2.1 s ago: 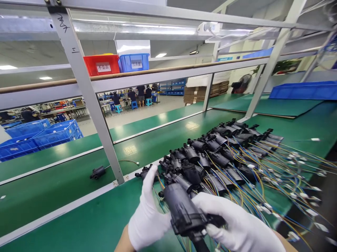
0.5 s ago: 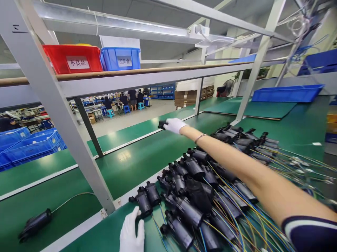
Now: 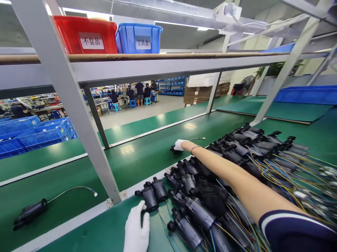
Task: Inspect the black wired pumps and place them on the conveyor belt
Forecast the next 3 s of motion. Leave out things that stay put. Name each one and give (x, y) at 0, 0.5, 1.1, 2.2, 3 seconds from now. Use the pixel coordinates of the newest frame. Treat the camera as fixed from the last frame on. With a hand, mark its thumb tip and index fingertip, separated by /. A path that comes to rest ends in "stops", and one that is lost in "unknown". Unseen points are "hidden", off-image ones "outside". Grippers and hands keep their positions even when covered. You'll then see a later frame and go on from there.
black wired pump: (179, 138) (177, 163) stops
black wired pump: (150, 197) (150, 197) (140, 225) outside outside
left hand: (145, 213)/(144, 203) (140, 211)/(139, 201) (130, 217)/(152, 198) outside outside/(168, 251)

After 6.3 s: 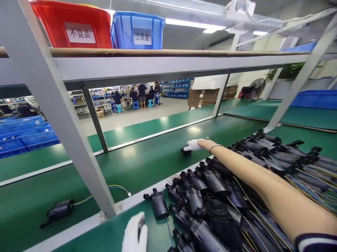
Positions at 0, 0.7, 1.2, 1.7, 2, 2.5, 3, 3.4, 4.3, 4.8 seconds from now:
black wired pump: (186, 150) (191, 197) stops
black wired pump: hidden hidden (185, 234) outside outside outside (68, 250) outside outside outside
left hand: (139, 222)/(138, 212) (100, 195)/(98, 193) (82, 206)/(84, 208) outside/(161, 226) (135, 238)/(159, 222) (114, 232)/(122, 235) (60, 221)/(74, 205) (52, 222)/(70, 205) (121, 243)/outside outside
right hand: (184, 148)/(184, 145) (147, 204)/(150, 195) (186, 250)/(186, 238) outside/(182, 237) outside unknown

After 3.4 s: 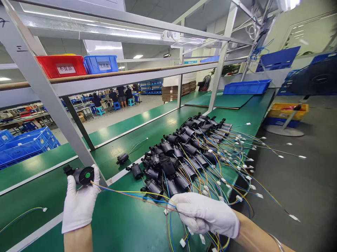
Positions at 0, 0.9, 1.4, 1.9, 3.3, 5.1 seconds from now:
black wired pump: (82, 176) (121, 174) (134, 189) (142, 188) (150, 188) (163, 160)
left hand: (71, 176)/(79, 168) (110, 171)/(125, 167) (114, 180)/(140, 172) (147, 204)/(129, 163) (161, 202)/(129, 163) (118, 174)/(119, 167)
right hand: (178, 206)/(171, 215) (139, 212)/(147, 223) (144, 207)/(155, 217) (168, 188)/(161, 201) (171, 192)/(160, 204) (171, 152)/(180, 168)

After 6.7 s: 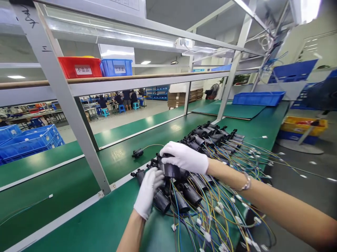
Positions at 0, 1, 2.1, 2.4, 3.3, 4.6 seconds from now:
black wired pump: (171, 168) (147, 191) (170, 203) (169, 200) hidden (10, 212)
left hand: (153, 170)/(159, 169) (134, 185)/(158, 185) (182, 218)/(160, 188) (181, 213)/(160, 187) (144, 183)/(133, 169) (137, 181)/(134, 178)
right hand: (160, 160)/(160, 158) (171, 225)/(179, 238) (197, 205)/(181, 217) (185, 205)/(183, 213) unknown

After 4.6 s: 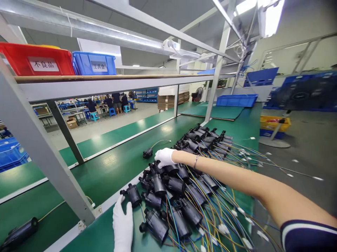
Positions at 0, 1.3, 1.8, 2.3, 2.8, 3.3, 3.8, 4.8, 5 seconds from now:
left hand: (127, 203)/(123, 197) (113, 205)/(129, 200) (110, 228)/(147, 223) (122, 237)/(152, 226) outside/(152, 218) outside/(155, 217) outside/(154, 217) (148, 225)/(142, 197) (158, 241)/(165, 237)

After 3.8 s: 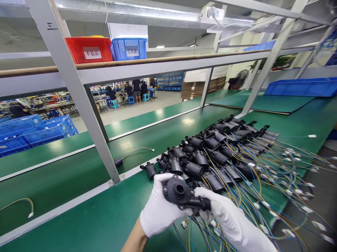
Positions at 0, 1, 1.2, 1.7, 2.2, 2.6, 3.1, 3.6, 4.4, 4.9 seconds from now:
black wired pump: (180, 192) (203, 164) (206, 161) (219, 144) (169, 103) (164, 133) (162, 140) stops
black wired pump: hidden hidden hidden hidden hidden hidden (165, 161) (165, 163) (149, 164) (153, 178)
left hand: (197, 214)/(174, 180) (167, 187)/(163, 167) (175, 199)/(181, 198) (162, 181)/(170, 191) (147, 171)/(154, 173) (148, 170)/(155, 172) (148, 170)/(153, 171) (146, 164)/(151, 164) (142, 161)/(154, 154) (142, 173)/(166, 173)

